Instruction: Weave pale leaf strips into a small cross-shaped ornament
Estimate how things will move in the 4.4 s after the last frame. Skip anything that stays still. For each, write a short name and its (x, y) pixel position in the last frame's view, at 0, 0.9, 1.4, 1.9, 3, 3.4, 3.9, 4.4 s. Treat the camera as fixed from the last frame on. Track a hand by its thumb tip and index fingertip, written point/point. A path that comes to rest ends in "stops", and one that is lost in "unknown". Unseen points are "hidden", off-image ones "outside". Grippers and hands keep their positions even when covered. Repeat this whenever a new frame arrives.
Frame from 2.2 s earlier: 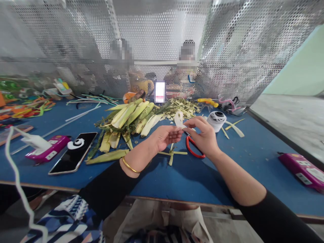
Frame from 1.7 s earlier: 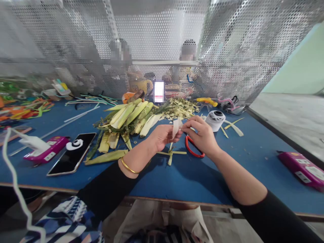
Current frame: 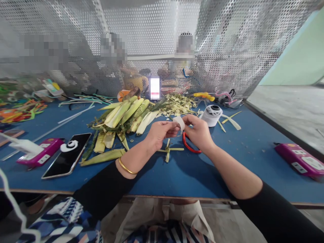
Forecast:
pale leaf strip: (180, 122) (182, 121) (188, 121) (178, 119) (187, 118) (175, 120) (185, 119) (186, 119)

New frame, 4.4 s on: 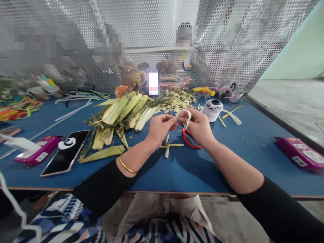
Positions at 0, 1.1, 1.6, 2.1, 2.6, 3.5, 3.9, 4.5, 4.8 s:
pale leaf strip: (185, 114) (181, 116) (185, 116) (171, 114) (177, 116) (175, 113) (173, 113) (180, 116) (174, 113)

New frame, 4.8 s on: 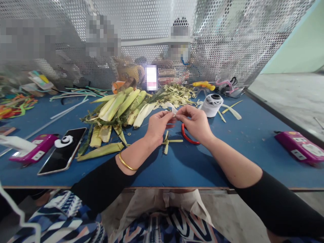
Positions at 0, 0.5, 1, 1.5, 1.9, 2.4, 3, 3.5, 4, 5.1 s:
pale leaf strip: (173, 109) (176, 113) (173, 109) (172, 109) (179, 112) (173, 110) (174, 111) (172, 110) (174, 111) (178, 110)

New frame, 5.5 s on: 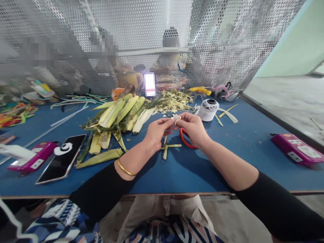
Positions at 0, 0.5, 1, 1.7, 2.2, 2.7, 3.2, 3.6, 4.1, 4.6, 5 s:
pale leaf strip: (176, 118) (176, 120) (172, 118) (175, 117) (173, 116) (175, 116) (174, 118) (177, 119) (178, 120) (165, 114) (159, 112)
red and yellow scissors: (186, 136) (186, 136) (186, 136) (186, 136) (186, 136) (186, 136) (186, 136) (186, 136) (186, 136) (185, 129) (183, 120)
left hand: (178, 120)/(173, 122) (176, 120)/(173, 123) (171, 119)/(171, 120) (175, 119)/(173, 120) (173, 117)/(171, 120) (174, 118)/(172, 120) (174, 119)/(172, 121) (176, 120)/(173, 121) (175, 120)/(172, 123) (166, 116)/(165, 118) (160, 114)/(159, 114)
right hand: (173, 121)/(177, 121) (171, 122)/(177, 122) (175, 121)/(171, 123) (175, 120)/(177, 123) (174, 121)/(177, 122) (175, 121)/(175, 123) (173, 121)/(176, 122) (172, 122)/(175, 123) (174, 123)/(176, 126) (191, 137)/(189, 128) (180, 129)/(176, 120)

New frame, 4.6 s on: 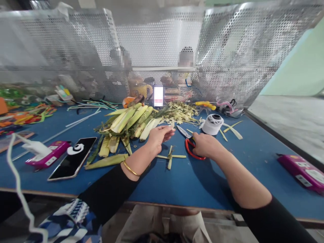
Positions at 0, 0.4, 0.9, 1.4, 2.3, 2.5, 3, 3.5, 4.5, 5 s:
pale leaf strip: (172, 125) (167, 122) (163, 120) (162, 122) (165, 123) (165, 123) (163, 122) (161, 122) (166, 120) (165, 121)
red and yellow scissors: (190, 140) (189, 132) (184, 134) (184, 135) (185, 137) (185, 137) (186, 135) (179, 135) (187, 129) (189, 133)
left hand: (173, 127)/(172, 128) (167, 124)/(166, 124) (163, 122)/(163, 122) (164, 122)/(163, 124) (166, 126)/(167, 126) (166, 125)/(166, 126) (163, 122)/(163, 123) (164, 123)/(163, 122) (166, 120)/(165, 121) (169, 122)/(167, 122)
right hand: (195, 148)/(194, 140) (186, 140)/(182, 131) (181, 145)/(181, 130) (181, 147)/(181, 131) (183, 141)/(181, 133) (183, 141)/(180, 134) (179, 141)/(180, 131) (177, 140)/(178, 130) (183, 137)/(183, 127) (187, 138)/(185, 128)

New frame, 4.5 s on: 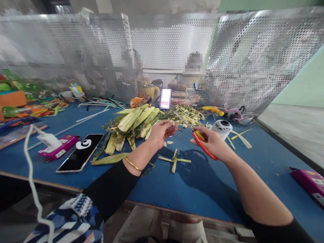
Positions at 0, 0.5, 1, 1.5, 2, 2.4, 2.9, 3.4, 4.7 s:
pale leaf strip: (174, 123) (172, 123) (174, 124) (178, 129) (176, 127) (179, 128) (182, 128) (184, 131) (186, 133)
red and yellow scissors: (195, 134) (197, 137) (197, 133) (191, 146) stops
spool of white string: (222, 129) (222, 129) (222, 129) (222, 129) (218, 130) (223, 124) (218, 128) (212, 132) (214, 129)
left hand: (174, 123)/(173, 123) (177, 125)/(175, 124) (176, 126)/(175, 125) (178, 129)/(176, 128) (176, 128)/(176, 127) (178, 128)/(179, 128) (185, 130)/(186, 129) (188, 133)/(188, 134) (188, 136)/(187, 136)
right hand: (190, 141)/(190, 131) (194, 142)/(192, 132) (195, 139)/(193, 131) (195, 140)/(193, 141) (213, 126)/(224, 126) (228, 130)/(224, 113) (225, 136)/(220, 117) (217, 142)/(218, 126) (217, 137)/(219, 123)

